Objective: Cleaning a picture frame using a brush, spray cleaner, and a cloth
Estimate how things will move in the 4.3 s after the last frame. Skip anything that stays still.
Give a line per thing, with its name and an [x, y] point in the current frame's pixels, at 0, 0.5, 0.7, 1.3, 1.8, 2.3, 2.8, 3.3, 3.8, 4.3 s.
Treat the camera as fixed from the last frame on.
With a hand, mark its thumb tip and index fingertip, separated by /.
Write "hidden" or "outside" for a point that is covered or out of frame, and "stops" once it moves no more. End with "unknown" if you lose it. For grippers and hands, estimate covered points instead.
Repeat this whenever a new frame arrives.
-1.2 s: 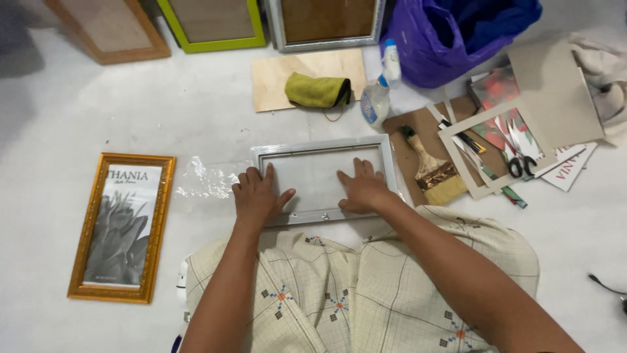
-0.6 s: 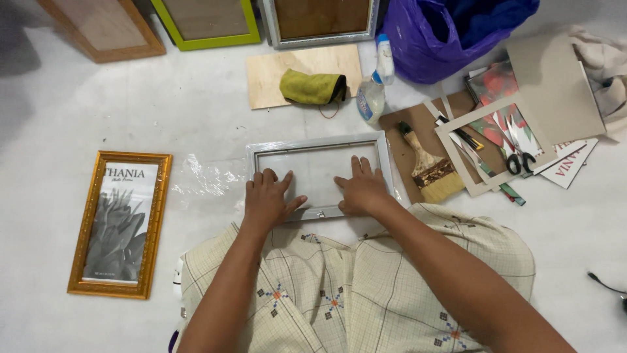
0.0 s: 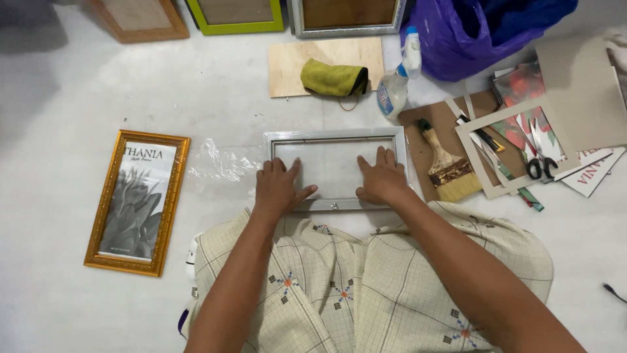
left hand: [316, 188]/[296, 161] [319, 187]/[305, 166] [315, 180]/[304, 170] [297, 170]/[288, 175] [326, 186]/[318, 161] [326, 196]/[319, 165] [348, 191]/[331, 163] [352, 188]/[335, 159] [344, 172]/[327, 147] [343, 170]/[325, 144]
right hand: [359, 189]/[362, 159] [354, 193]/[352, 167] [358, 191]/[354, 170] [377, 178]/[379, 161] [383, 205]/[383, 185] [383, 196]/[384, 170] [375, 193]/[375, 174] [374, 194]/[374, 178] [454, 129]/[456, 126] [459, 108]/[470, 105]

